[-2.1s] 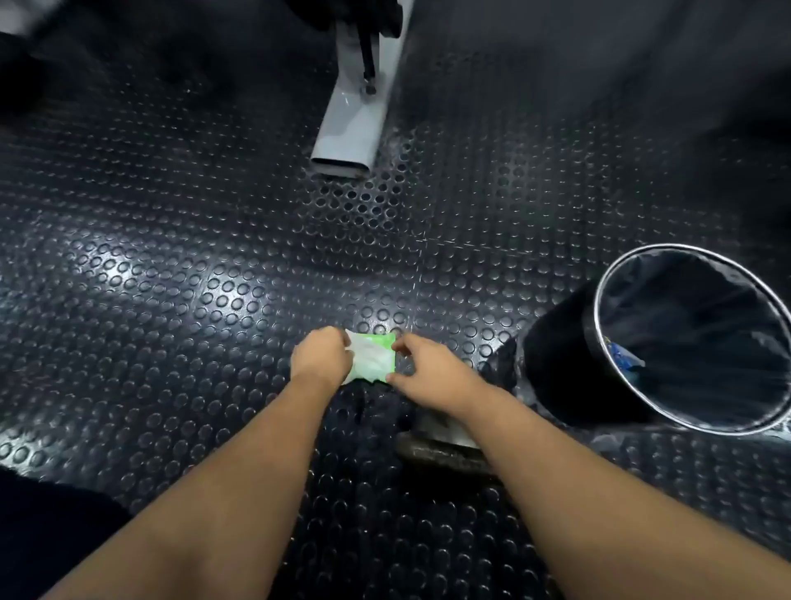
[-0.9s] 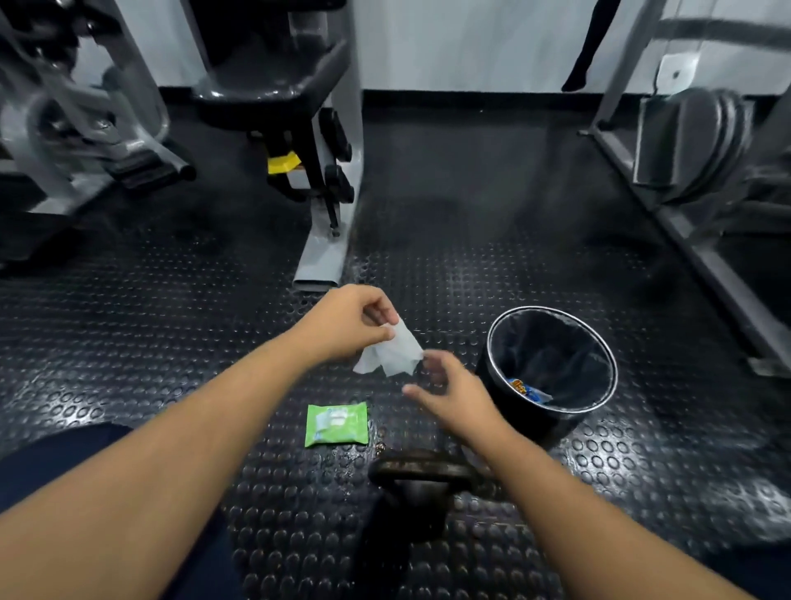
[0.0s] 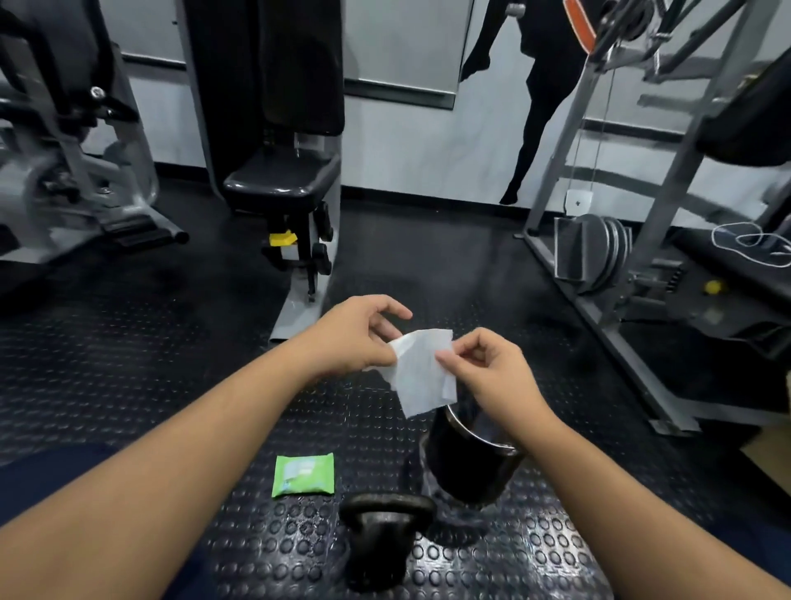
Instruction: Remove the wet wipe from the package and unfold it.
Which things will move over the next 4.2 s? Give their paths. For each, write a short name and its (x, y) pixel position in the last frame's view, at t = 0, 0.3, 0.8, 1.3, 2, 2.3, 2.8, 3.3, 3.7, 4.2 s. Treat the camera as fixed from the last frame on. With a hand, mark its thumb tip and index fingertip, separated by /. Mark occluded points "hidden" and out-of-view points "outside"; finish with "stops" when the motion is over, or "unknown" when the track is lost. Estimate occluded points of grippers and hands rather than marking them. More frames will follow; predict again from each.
white wet wipe: (420, 370) (426, 359) (451, 368) (455, 414) (442, 433) (447, 420) (445, 424) (441, 391) (453, 377) (454, 368)
left hand: (389, 359)/(410, 320) (382, 325)/(408, 326) (436, 350)/(427, 342) (441, 427)/(430, 380) (422, 414)/(418, 410) (414, 402)/(412, 384) (430, 394)/(424, 397) (461, 362)/(450, 364) (452, 323)/(441, 333) (433, 312)/(428, 326)
right hand: (438, 356)/(451, 361) (461, 337)/(459, 341) (478, 336)/(448, 342) (465, 394)/(457, 396) (460, 422)/(458, 416) (467, 413)/(462, 409) (463, 417)/(462, 415) (461, 406)/(474, 383) (484, 388)/(497, 376) (507, 357)/(501, 364)

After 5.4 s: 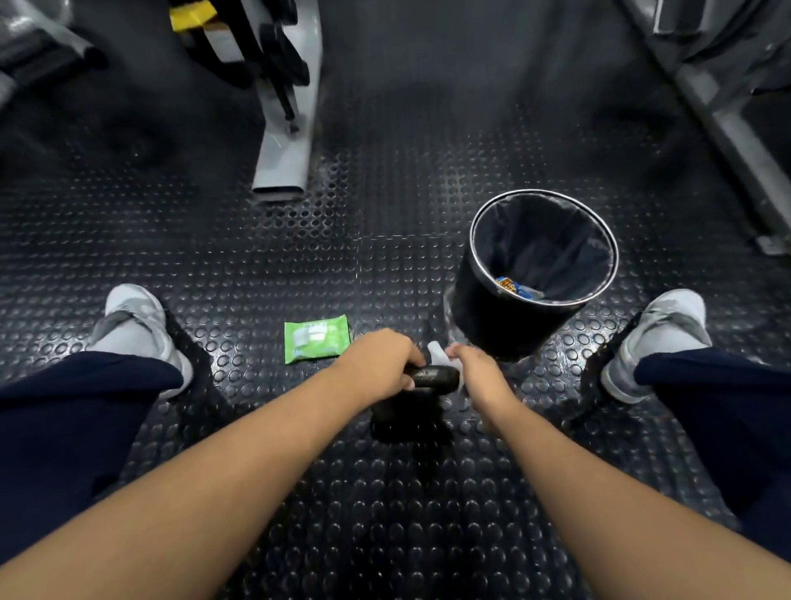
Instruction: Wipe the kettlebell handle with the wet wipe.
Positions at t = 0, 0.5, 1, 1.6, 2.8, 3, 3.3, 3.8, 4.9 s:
white wet wipe: (442, 359) (454, 394) (449, 397) (458, 386) (453, 394) (466, 388) (464, 392) stops
right hand: (451, 343)/(441, 360) (473, 337)/(429, 377) (447, 336)/(424, 371) (421, 325)/(434, 360) (438, 329)/(428, 362) (433, 325)/(441, 355) (436, 333)/(427, 374) (445, 328)/(448, 355) (413, 339)/(433, 359)

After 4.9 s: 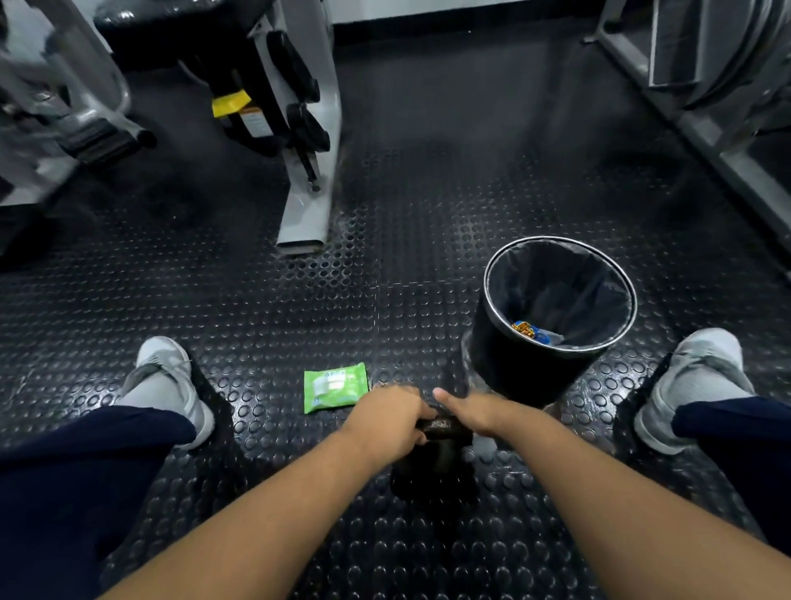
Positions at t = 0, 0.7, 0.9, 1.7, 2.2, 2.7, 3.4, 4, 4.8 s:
white wet wipe: (484, 445) (483, 434) (487, 438) (449, 408) (486, 437) (487, 439) (477, 436) (471, 444) (477, 444)
right hand: (431, 388)/(453, 407) (422, 384)/(447, 404) (426, 381)/(448, 410) (431, 377)/(450, 419) (422, 381)/(446, 409) (443, 374)/(462, 416) (440, 360)/(462, 414) (449, 368)/(455, 415) (443, 376)/(458, 401)

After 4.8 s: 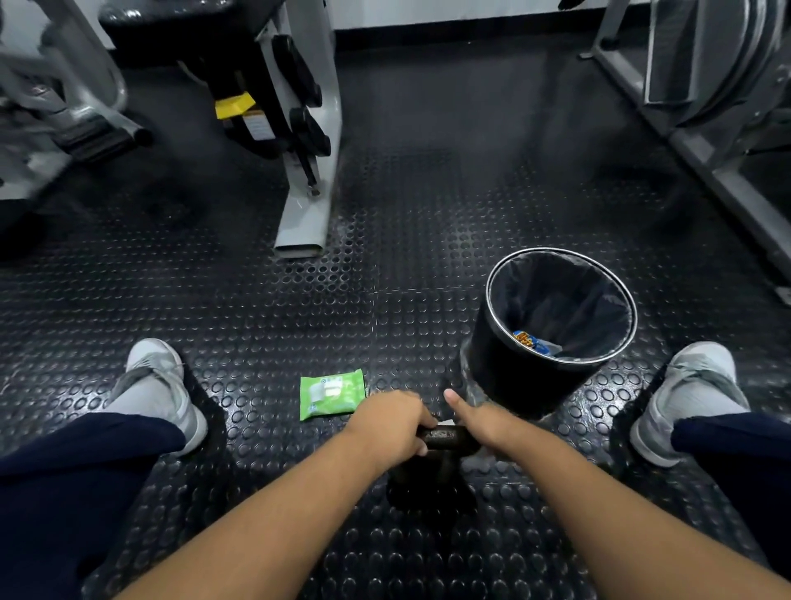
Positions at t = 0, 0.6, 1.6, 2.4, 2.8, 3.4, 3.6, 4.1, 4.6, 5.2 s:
white wet wipe: (477, 455) (446, 424) (487, 451) (480, 463) (489, 463) (478, 464) (480, 455) (473, 457) (486, 463) (484, 456)
right hand: (445, 386)/(458, 411) (450, 377)/(455, 426) (430, 387)/(456, 407) (439, 381)/(450, 434) (446, 387)/(459, 416) (452, 383)/(466, 419) (441, 373)/(468, 407) (469, 389)/(453, 432) (439, 391)/(458, 423) (431, 386)/(458, 407)

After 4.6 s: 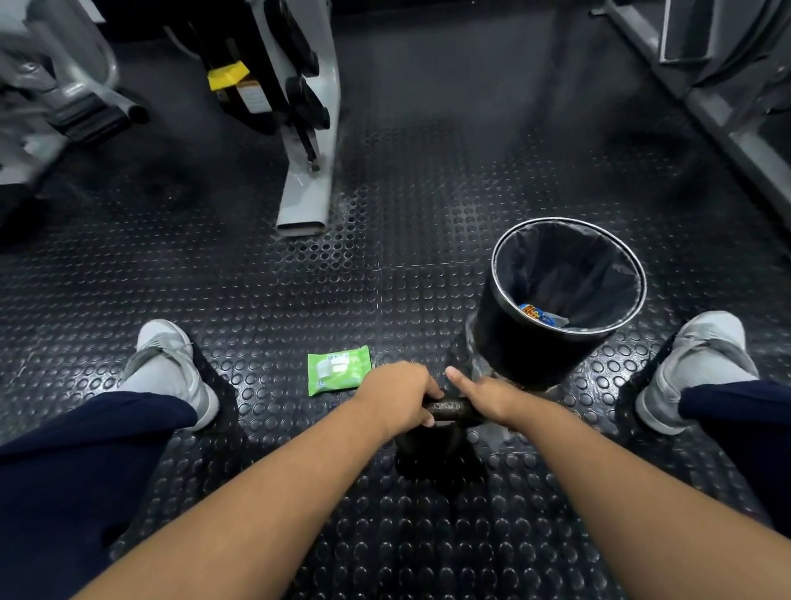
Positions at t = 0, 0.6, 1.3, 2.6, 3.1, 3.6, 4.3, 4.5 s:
white wet wipe: (492, 433) (489, 426) (489, 431) (471, 422) (460, 418) (458, 418) (453, 423) (461, 426)
right hand: (444, 363)/(463, 395) (437, 359)/(463, 380) (443, 361)/(464, 388) (509, 367)/(461, 388) (509, 359)/(460, 381) (506, 350)/(466, 382) (498, 358)/(452, 389) (502, 362)/(448, 388)

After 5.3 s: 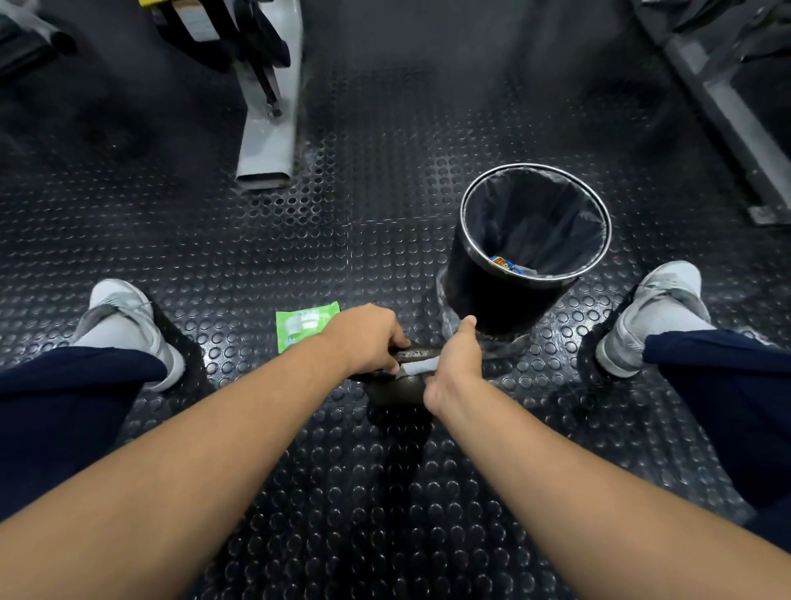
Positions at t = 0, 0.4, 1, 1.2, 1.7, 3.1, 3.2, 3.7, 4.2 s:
white wet wipe: (420, 366) (425, 366) (427, 364) (427, 370) (416, 373) (425, 375) (426, 377) (442, 385) (455, 330)
left hand: (398, 370)/(409, 339) (396, 370)/(408, 339) (396, 371)/(408, 338) (396, 371)/(407, 339) (397, 372)/(407, 340) (398, 367)/(410, 335) (399, 367)/(410, 335) (400, 369)/(411, 336) (433, 358)/(426, 279)
right hand: (465, 310)/(434, 330) (474, 302)/(432, 327) (478, 297)/(437, 325) (466, 306)/(427, 333) (458, 303)/(421, 342) (463, 305)/(423, 339) (462, 308)/(424, 342) (455, 329)/(434, 355) (457, 329)/(452, 335)

